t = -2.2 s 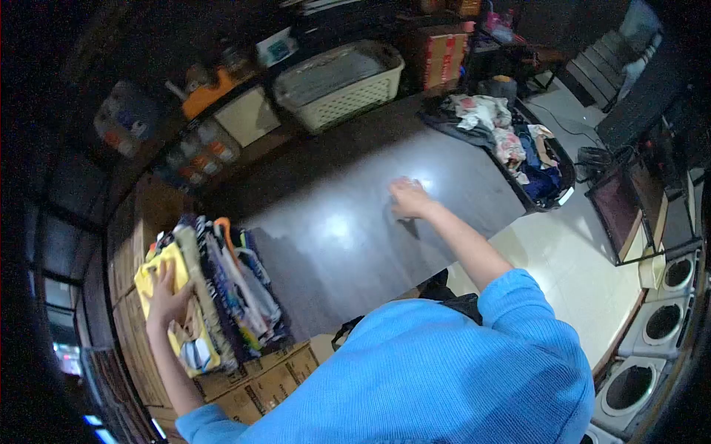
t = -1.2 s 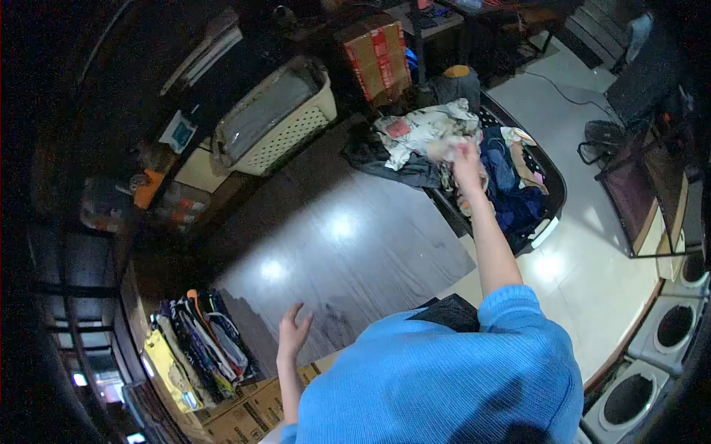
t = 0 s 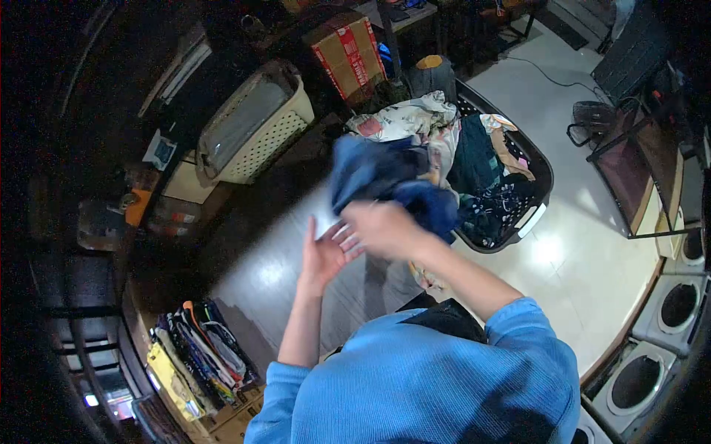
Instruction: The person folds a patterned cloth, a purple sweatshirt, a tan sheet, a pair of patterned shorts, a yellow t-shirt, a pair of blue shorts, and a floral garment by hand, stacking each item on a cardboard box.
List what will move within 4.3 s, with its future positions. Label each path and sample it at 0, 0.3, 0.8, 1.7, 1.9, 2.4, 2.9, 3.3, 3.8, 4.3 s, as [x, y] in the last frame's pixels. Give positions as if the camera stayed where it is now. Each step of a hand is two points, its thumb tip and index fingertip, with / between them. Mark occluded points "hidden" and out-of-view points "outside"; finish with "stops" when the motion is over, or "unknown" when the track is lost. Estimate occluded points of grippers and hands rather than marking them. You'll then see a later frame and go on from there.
blue two-tone shorts: [391, 183] [266, 264] [301, 270] [170, 323] [193, 316] [265, 299] [263, 300] [199, 326] [190, 367] [185, 349]
left hand: [322, 219]/[347, 215] [222, 274]/[231, 259] [298, 321]/[297, 312] [143, 344]/[133, 335] [190, 362]/[180, 349] [290, 350]/[274, 336] [247, 314]/[249, 312] [144, 335]/[139, 328] [144, 358]/[142, 350] [150, 353]/[148, 349]
right hand: [360, 224]/[359, 219] [325, 283]/[317, 280] [322, 294]/[313, 274] [192, 213]/[175, 205] [258, 249]/[240, 239] [334, 276]/[327, 268] [330, 248]/[325, 240] [263, 246]/[252, 240] [211, 332]/[206, 337] [198, 282]/[195, 257]

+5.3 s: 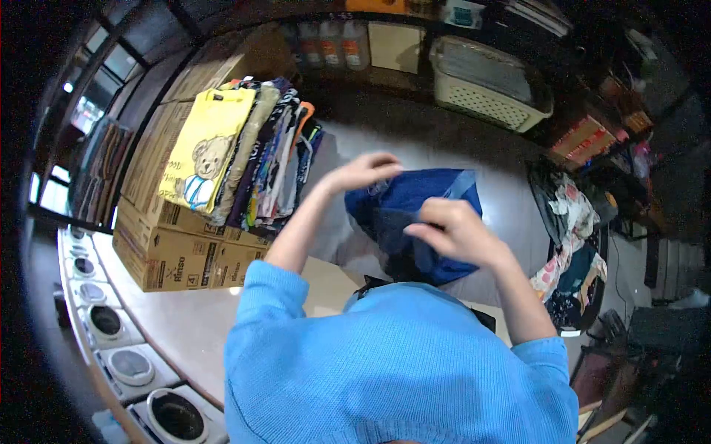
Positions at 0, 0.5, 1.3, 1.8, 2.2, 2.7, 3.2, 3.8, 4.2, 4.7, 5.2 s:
blue two-tone shorts: [413, 216] [391, 188] [415, 92] [417, 193] [434, 188] [430, 190] [402, 205] [374, 180] [413, 120] [419, 185] [422, 206]
left hand: [400, 171]/[400, 161] [310, 138]/[302, 148] [249, 68]/[255, 58] [350, 257]/[358, 243] [418, 215]/[426, 205] [421, 165]/[429, 144] [401, 177]/[418, 159] [298, 145]/[307, 132] [334, 54]/[330, 37] [351, 228]/[370, 213] [402, 226]/[399, 204]
right hand: [413, 233]/[429, 229] [495, 160]/[513, 162] [591, 98]/[593, 88] [516, 243]/[513, 233] [485, 201]/[474, 194] [479, 210]/[477, 177] [435, 208]/[440, 163] [495, 201]/[511, 182] [481, 56]/[477, 28] [481, 233]/[474, 218] [438, 226]/[442, 201]

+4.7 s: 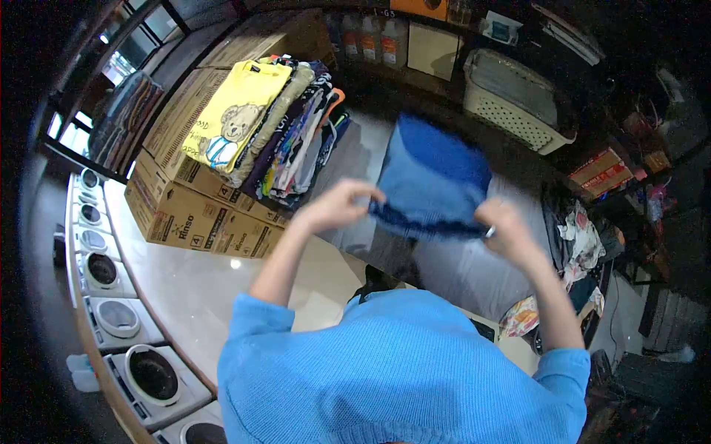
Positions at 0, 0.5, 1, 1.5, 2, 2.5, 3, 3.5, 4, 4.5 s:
blue two-tone shorts: [433, 180] [434, 205] [431, 200] [444, 83] [422, 214] [442, 195] [400, 214] [163, 81] [208, 114] [199, 118]
left hand: [361, 209]/[381, 199] [411, 222]/[411, 200] [418, 160]/[406, 153] [402, 93]/[406, 77] [364, 244]/[373, 239] [407, 196]/[391, 181] [372, 211]/[377, 217] [155, 114]/[166, 104] [202, 152]/[207, 153] [183, 135]/[180, 132]
right hand: [486, 237]/[480, 220] [445, 228]/[453, 204] [473, 181]/[487, 179] [521, 132]/[524, 111] [474, 254]/[468, 251] [467, 217]/[487, 218] [446, 217]/[445, 206] [257, 18]/[264, 21] [266, 59]/[271, 61] [270, 70]/[272, 67]

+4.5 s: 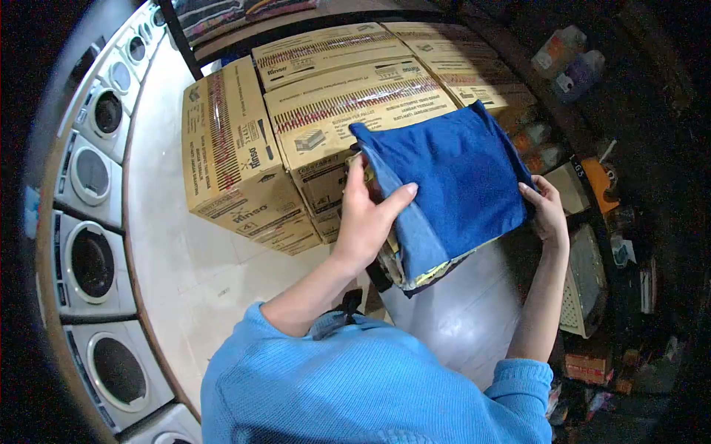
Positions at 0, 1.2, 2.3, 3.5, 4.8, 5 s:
blue two-tone shorts: [447, 186] [448, 182] [435, 154] stops
floral pants: hidden hidden [530, 433] [496, 369] [558, 391] [576, 389]
left hand: [416, 194]/[390, 157] [454, 237]/[449, 171] [524, 391]/[522, 381] [473, 360]/[472, 358] [572, 367]/[573, 354] [593, 344]/[592, 329]
right hand: [521, 185]/[521, 181] [523, 164]/[540, 153] [532, 422]/[530, 422] [509, 429]/[510, 425] [589, 399]/[597, 391] [595, 404]/[600, 396]

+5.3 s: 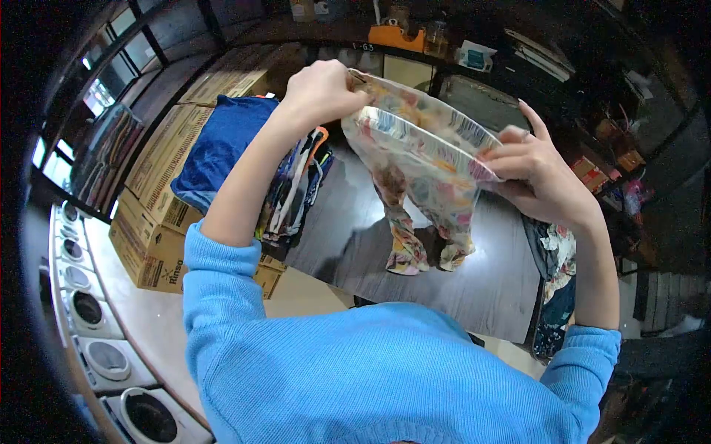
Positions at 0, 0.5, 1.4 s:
floral pants: [422, 172] [425, 150] [441, 180]
left hand: [356, 97]/[343, 91] [325, 65]/[338, 67] [382, 113]/[383, 82]
right hand: [501, 182]/[475, 166] [577, 147]/[564, 140] [583, 134]/[576, 120]

